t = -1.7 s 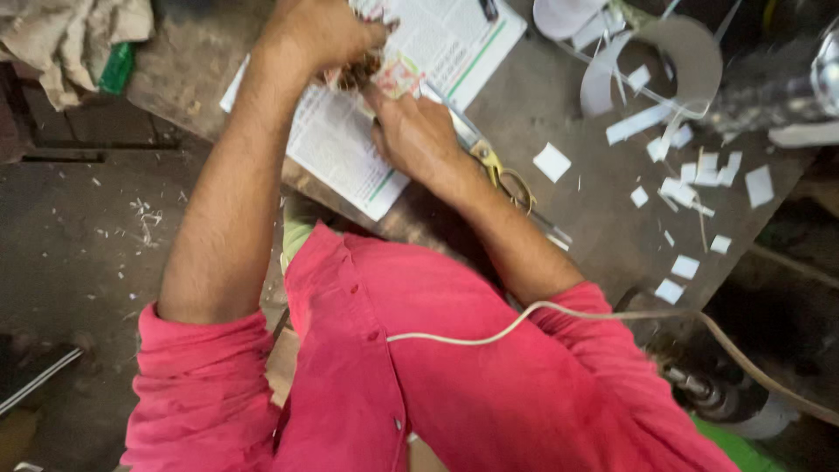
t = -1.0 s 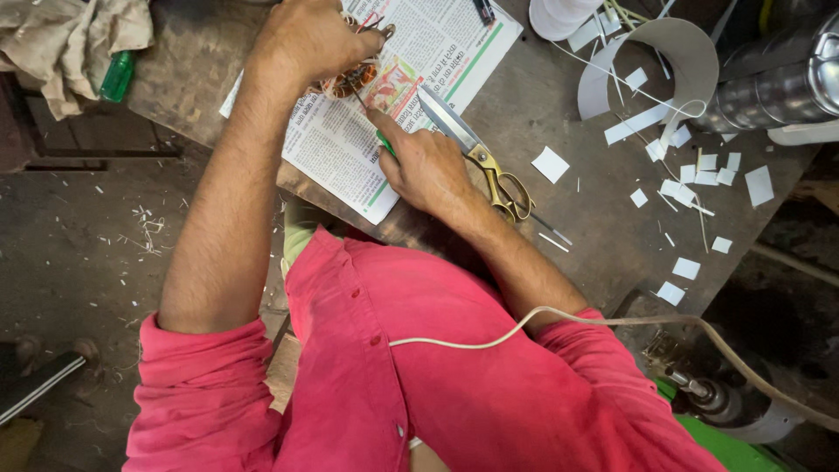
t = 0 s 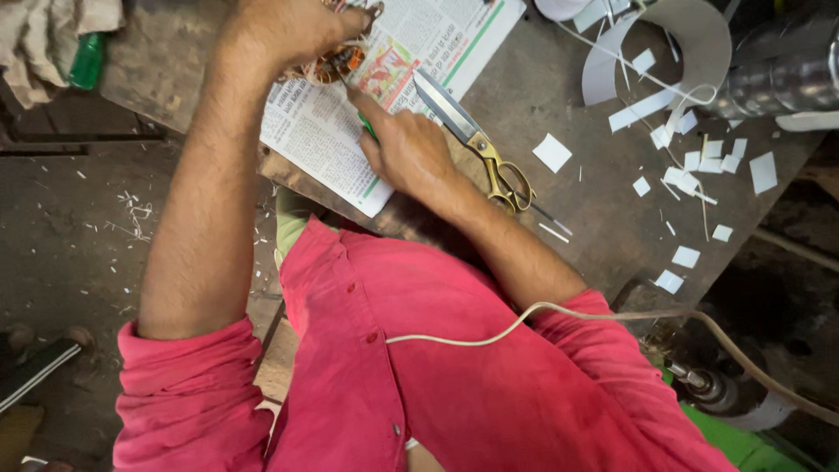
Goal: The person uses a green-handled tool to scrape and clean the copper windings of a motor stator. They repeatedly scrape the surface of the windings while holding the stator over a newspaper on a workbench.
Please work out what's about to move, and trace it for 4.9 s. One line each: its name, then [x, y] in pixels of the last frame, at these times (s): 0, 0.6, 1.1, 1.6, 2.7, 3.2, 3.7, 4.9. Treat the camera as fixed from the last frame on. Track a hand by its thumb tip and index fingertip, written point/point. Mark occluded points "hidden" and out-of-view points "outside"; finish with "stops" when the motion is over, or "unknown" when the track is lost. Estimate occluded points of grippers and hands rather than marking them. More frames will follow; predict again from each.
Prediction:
motor stator with copper windings: [330, 50] [324, 44] [340, 41] [334, 46] [362, 32] [365, 36] [359, 41] [362, 28]
green-handled scraping tool: [366, 123] [374, 126] [381, 122] [367, 118] [394, 115] [389, 114] [380, 89] [406, 103]
left hand: [363, 23]/[346, 12] [351, 16]/[333, 9] [373, 15]/[338, 5] [361, 18]/[332, 7] [382, 15]/outside [385, 14]/outside [382, 12]/outside [380, 6]/outside
right hand: [366, 140]/[354, 92] [381, 144]/[359, 99] [386, 137]/[371, 91] [373, 126]/[358, 78] [390, 131]/[376, 89] [392, 127]/[380, 84] [375, 115]/[369, 79] [409, 118]/[386, 72]

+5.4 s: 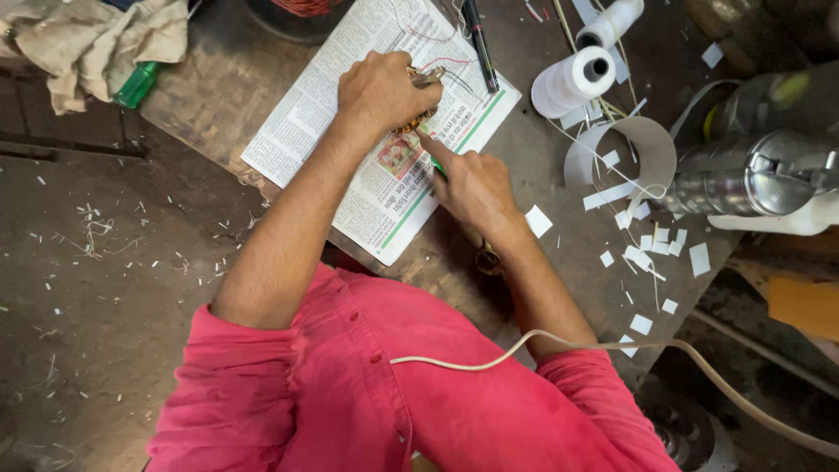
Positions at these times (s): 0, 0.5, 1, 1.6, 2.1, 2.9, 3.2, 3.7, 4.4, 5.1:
green-handled scraping tool: [437, 165] [429, 167] [439, 173] [439, 175] [431, 163] [421, 167] [415, 174] [411, 172] [413, 175] [419, 176]
left hand: [432, 94]/[406, 86] [433, 97]/[409, 91] [434, 101]/[409, 89] [435, 102]/[411, 92] [402, 86]/[391, 61] [424, 89]/[392, 51] [427, 93]/[400, 71] [431, 95]/[403, 91] stops
right hand: [436, 177]/[425, 140] [432, 173]/[425, 133] [439, 183]/[431, 144] [438, 181]/[429, 141] [431, 170]/[425, 134] [416, 181]/[412, 138] [414, 191]/[412, 154] stops

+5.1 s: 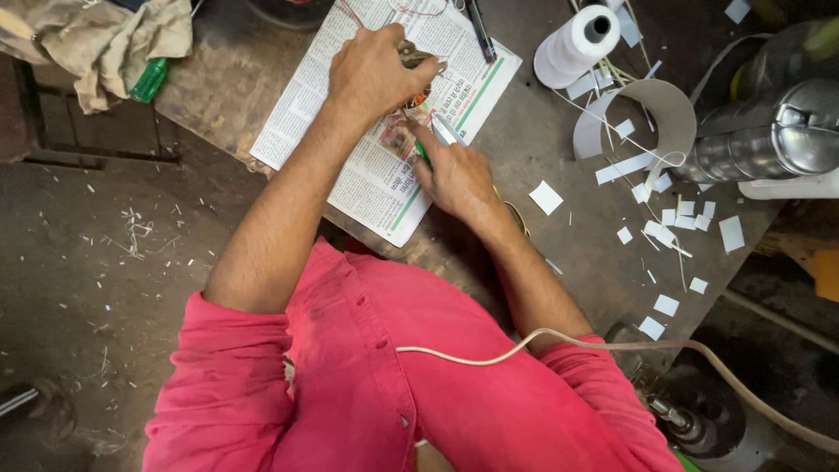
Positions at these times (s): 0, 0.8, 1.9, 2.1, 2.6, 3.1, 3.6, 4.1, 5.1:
green-handled scraping tool: [421, 149] [431, 148] [410, 155] [414, 149] [416, 156] [411, 133] [416, 151] [412, 132] [426, 168]
left hand: [433, 66]/[401, 56] [427, 61]/[399, 53] [427, 73]/[389, 65] [421, 74]/[384, 71] [419, 69]/[385, 66] [418, 72]/[386, 66] [420, 63]/[386, 57] [416, 67]/[386, 61] [418, 72]/[384, 64]
right hand: [419, 162]/[413, 122] [430, 161]/[421, 117] [410, 167]/[403, 121] [416, 164]/[412, 122] [418, 170]/[411, 131] [401, 149]/[399, 122] [420, 162]/[412, 116] [396, 146]/[404, 115] [423, 168]/[414, 123]

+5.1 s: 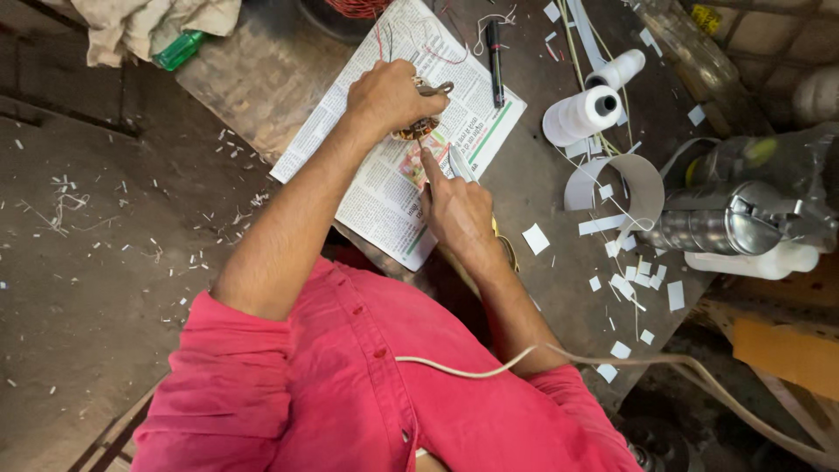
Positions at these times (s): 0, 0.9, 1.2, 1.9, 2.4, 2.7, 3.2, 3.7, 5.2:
motor stator with copper windings: [418, 110] [419, 106] [415, 102] [394, 157] [297, 360] [280, 396] [268, 257] [202, 242] [241, 190]
green-handled scraping tool: [429, 187] [426, 169] [469, 204] [453, 223] hidden hidden hidden [403, 247] [400, 251]
left hand: [440, 103]/[408, 87] [441, 101]/[410, 86] [438, 97]/[416, 87] [417, 108]/[409, 109] [345, 391]/[301, 315] [225, 454]/[315, 282] [49, 259]/[156, 179] [19, 303]/[83, 190] [121, 247]/[159, 157]
right hand: [426, 187]/[427, 145] [420, 172]/[424, 133] [462, 213]/[474, 169] [441, 230]/[448, 197] [434, 257]/[436, 235] [409, 269]/[410, 247] [394, 258]/[391, 244] [396, 254]/[398, 225] [396, 254]/[396, 226]

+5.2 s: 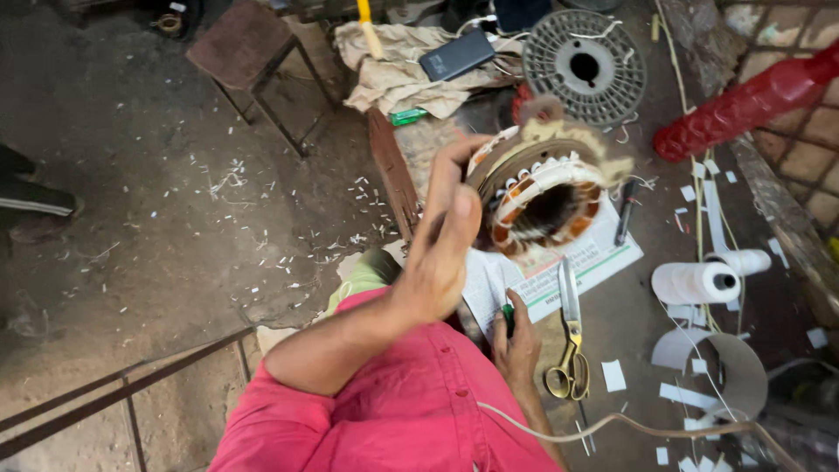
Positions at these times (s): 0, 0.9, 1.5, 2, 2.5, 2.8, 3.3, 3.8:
motor stator with copper windings: [540, 187] [504, 242] [492, 241] [499, 244] [500, 247] [502, 248] [507, 242] [501, 246]
green-handled scraping tool: [507, 312] [492, 301] [503, 304] [486, 299] [494, 300] [494, 301] [503, 287] [477, 290]
left hand: [466, 190]/[488, 155] [514, 232]/[524, 185] [508, 234]/[504, 220] [514, 236]/[509, 234] [514, 240]/[505, 234] [515, 242]/[504, 234] [518, 243]/[498, 233] [514, 246]/[494, 236]
right hand: [502, 313]/[513, 290] [482, 294]/[486, 276] [499, 310]/[508, 277] [484, 301]/[489, 273] [492, 303]/[489, 275] [490, 302]/[490, 275] [496, 290]/[488, 266] [485, 302]/[480, 275]

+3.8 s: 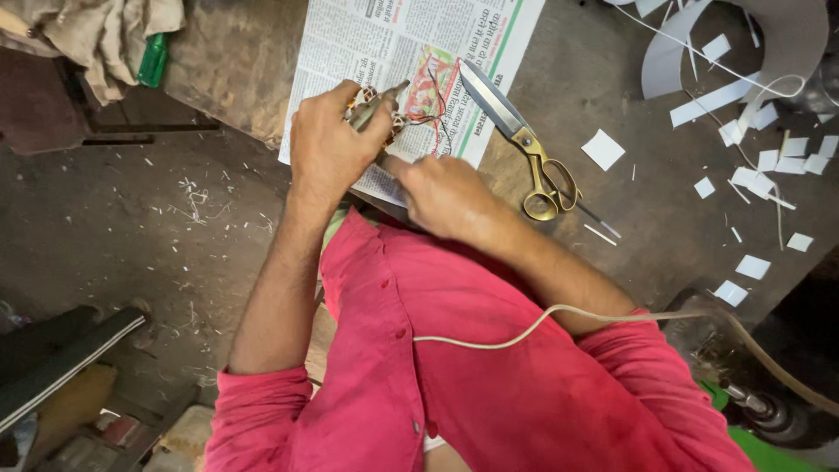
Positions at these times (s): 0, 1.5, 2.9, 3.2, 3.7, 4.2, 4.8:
motor stator with copper windings: [375, 115] [367, 115] [373, 109] [376, 105] [379, 104] stops
green-handled scraping tool: [397, 182] [396, 175] [412, 175] [413, 172] [410, 165] [400, 157] [420, 171]
left hand: [384, 103]/[360, 109] [372, 87]/[359, 93] [384, 79]/[361, 88] [381, 75]/[362, 84] [386, 76]/[364, 81] [393, 76]/[366, 79] [394, 73]/[375, 59]
right hand: [415, 189]/[390, 162] [408, 198]/[389, 155] [413, 191]/[390, 151] [411, 182]/[390, 142] [405, 174]/[390, 141] [397, 168]/[383, 133] [414, 181]/[398, 145]

